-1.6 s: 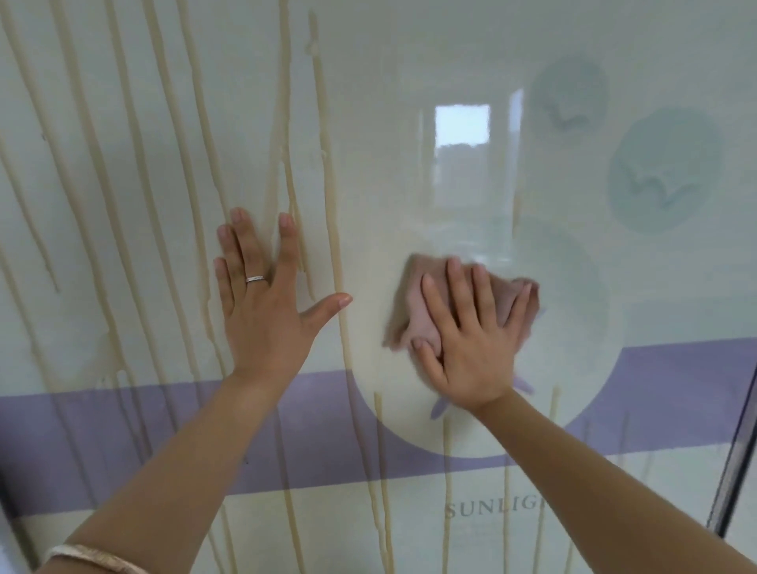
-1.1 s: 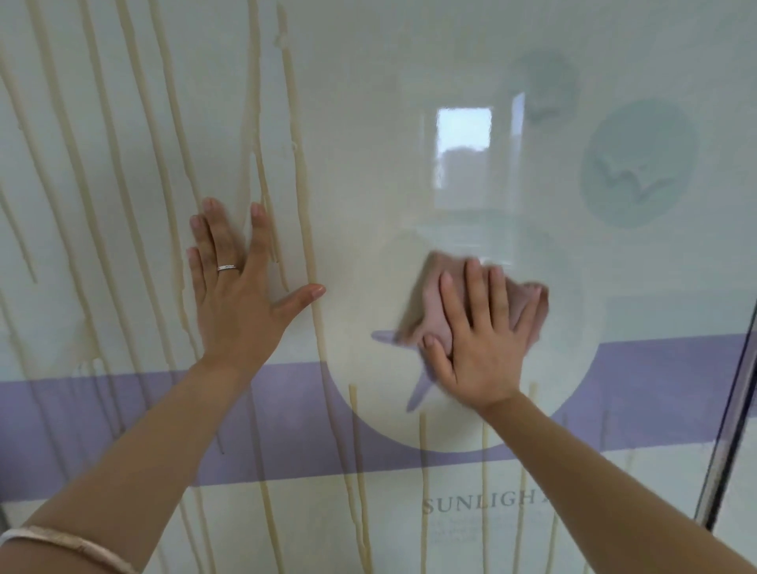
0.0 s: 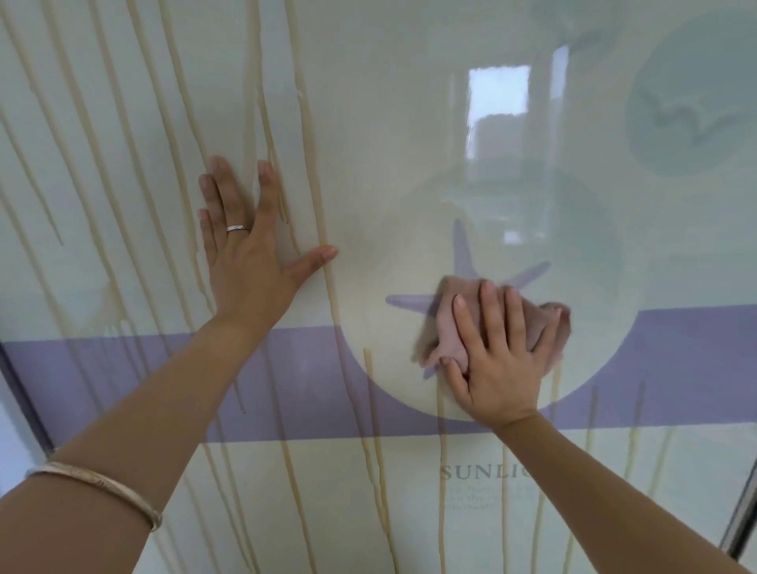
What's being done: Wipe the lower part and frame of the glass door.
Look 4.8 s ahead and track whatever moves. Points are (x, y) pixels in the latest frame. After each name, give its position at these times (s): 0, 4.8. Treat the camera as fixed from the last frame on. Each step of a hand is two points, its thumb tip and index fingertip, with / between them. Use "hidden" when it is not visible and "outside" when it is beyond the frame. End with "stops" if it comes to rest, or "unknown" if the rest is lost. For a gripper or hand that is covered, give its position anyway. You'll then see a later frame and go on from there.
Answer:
pink cleaning cloth: (497, 325) outside
left hand: (339, 242)/(257, 162) outside
right hand: (443, 346)/(459, 290) outside

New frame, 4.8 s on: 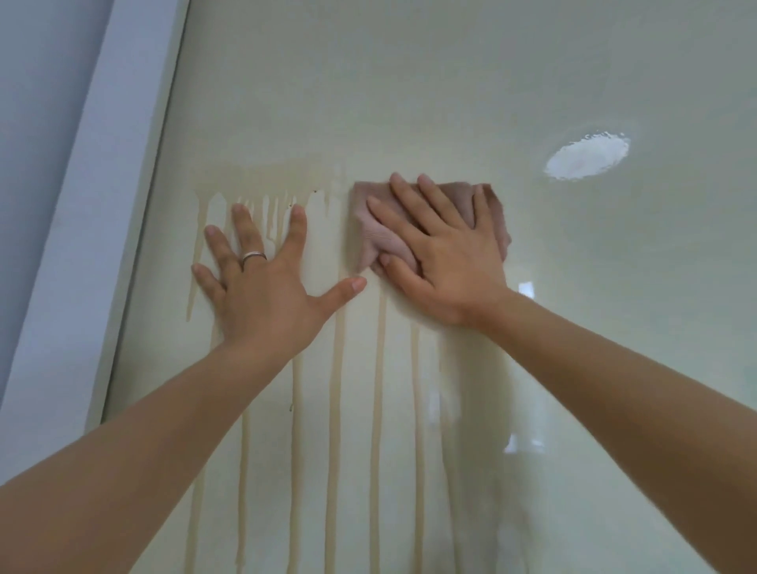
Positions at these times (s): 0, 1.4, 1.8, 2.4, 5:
pink cleaning cloth: (428, 225) (454, 266) (438, 283) (413, 308) (479, 528)
left hand: (361, 273)/(294, 197) (358, 277)/(293, 202) (282, 418)/(217, 319) (278, 420)/(207, 317) (277, 430)/(219, 323)
right hand: (390, 242)/(402, 200) (398, 287)/(391, 234) unknown

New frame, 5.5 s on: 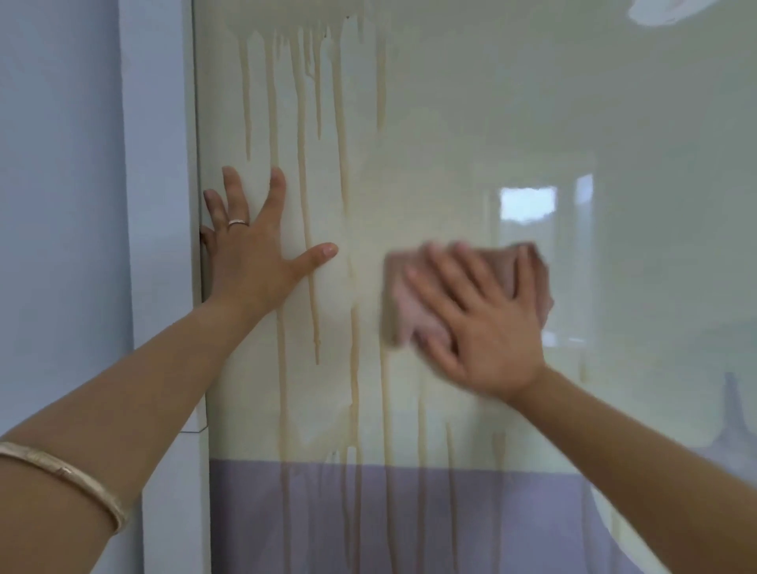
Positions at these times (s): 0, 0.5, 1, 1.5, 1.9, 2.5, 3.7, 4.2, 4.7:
pink cleaning cloth: (468, 296) (425, 296) (375, 142) (337, 92) (311, 93) (283, 36) (316, 51) (324, 116) (288, 234)
left hand: (334, 244)/(274, 162) (324, 214)/(254, 122) (191, 38)/(108, 6) (188, 43)/(158, 59) (188, 46)/(150, 55) (185, 48)/(149, 57) (187, 51)/(150, 58) (181, 51)/(144, 55) (184, 202)/(172, 221)
right hand: (417, 316)/(409, 258) (371, 319)/(367, 261) (317, 163)/(320, 112) (279, 116)/(282, 69) (258, 125)/(256, 86) (219, 48)/outside (254, 70)/(253, 22) (271, 150)/(264, 100) (240, 265)/(231, 213)

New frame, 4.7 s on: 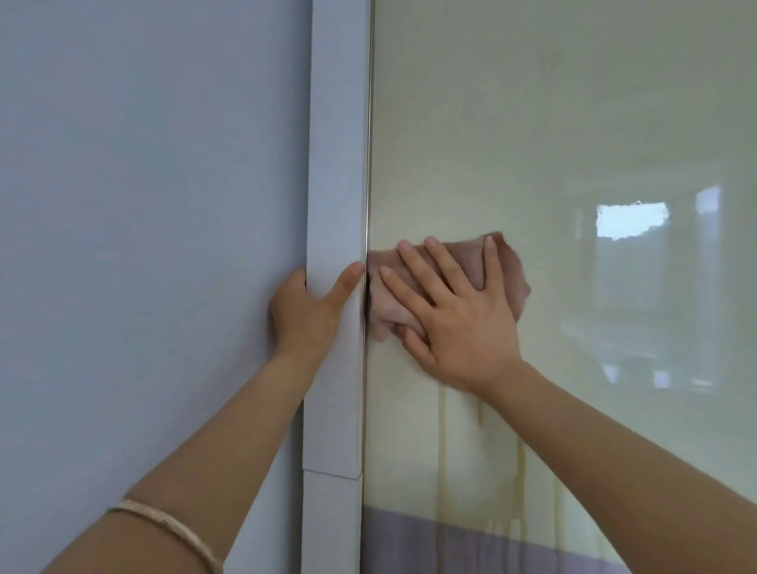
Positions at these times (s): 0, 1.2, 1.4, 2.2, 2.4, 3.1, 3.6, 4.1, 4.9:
pink cleaning cloth: (447, 288) (475, 300) (452, 345) (498, 302) (467, 418) (470, 489) (456, 542) (445, 539) (501, 446)
left hand: (359, 260)/(339, 273) (360, 259)/(323, 300) (359, 260)/(330, 298) (359, 262)/(324, 303) (361, 260)/(328, 300) (359, 402)/(344, 394) (357, 405)/(342, 393) (356, 409)/(339, 396) (358, 401)/(339, 388)
right hand: (401, 316)/(392, 266) (428, 331)/(414, 281) (407, 373)/(399, 316) (441, 320)/(443, 268) (421, 444)/(405, 384) (422, 512)/(412, 450) (421, 570)/(399, 507) (402, 551)/(392, 493) (447, 463)/(442, 402)

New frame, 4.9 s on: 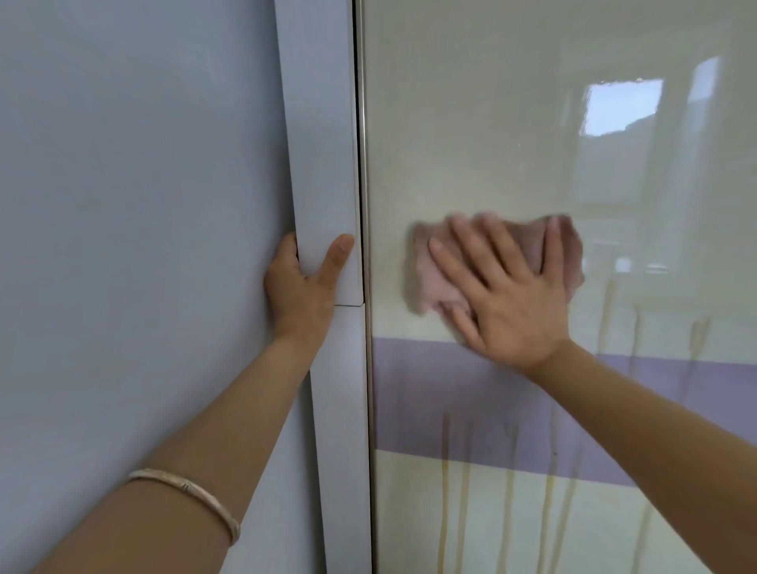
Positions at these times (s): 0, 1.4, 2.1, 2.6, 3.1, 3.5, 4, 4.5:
pink cleaning cloth: (498, 265) (520, 316) (557, 292) (577, 311) (577, 362) (637, 312) (630, 369) (604, 370)
right hand: (443, 287)/(438, 231) (469, 336)/(462, 279) (495, 313)/(505, 253) (513, 332)/(531, 272) (515, 381)/(529, 321) (561, 329)/(598, 269) (555, 381)/(586, 322) (535, 388)/(550, 325)

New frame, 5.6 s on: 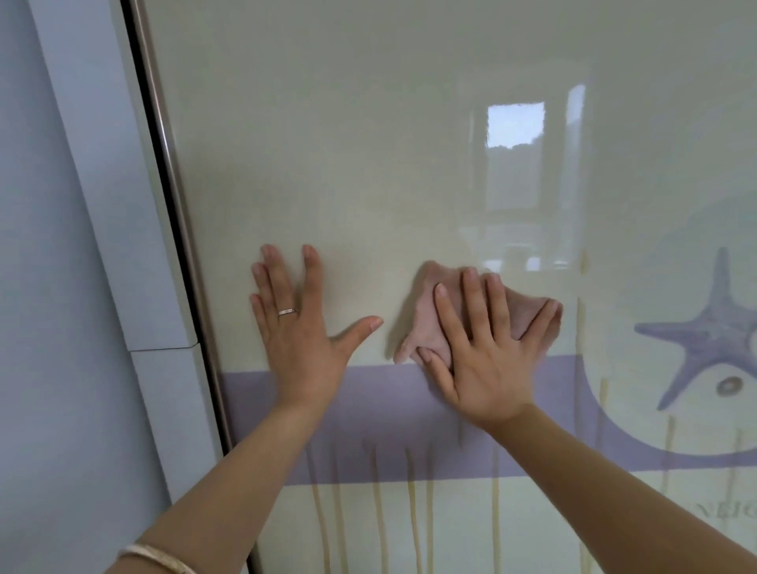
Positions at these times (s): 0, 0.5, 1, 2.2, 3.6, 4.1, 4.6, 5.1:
pink cleaning cloth: (479, 315) (500, 335) (543, 301) (504, 301) (446, 316) (415, 389) (407, 442) (430, 447)
left hand: (378, 311)/(306, 245) (379, 311)/(301, 242) (386, 311)/(298, 243) (381, 313)/(297, 244) (370, 350)/(297, 278) (363, 473)/(260, 424) (348, 476)/(252, 431) (343, 473)/(252, 434)
right hand: (424, 337)/(440, 276) (446, 353)/(452, 293) (487, 313)/(512, 253) (453, 319)/(457, 259) (397, 333)/(407, 278) (369, 410)/(369, 357) (364, 473)/(353, 403) (385, 473)/(387, 403)

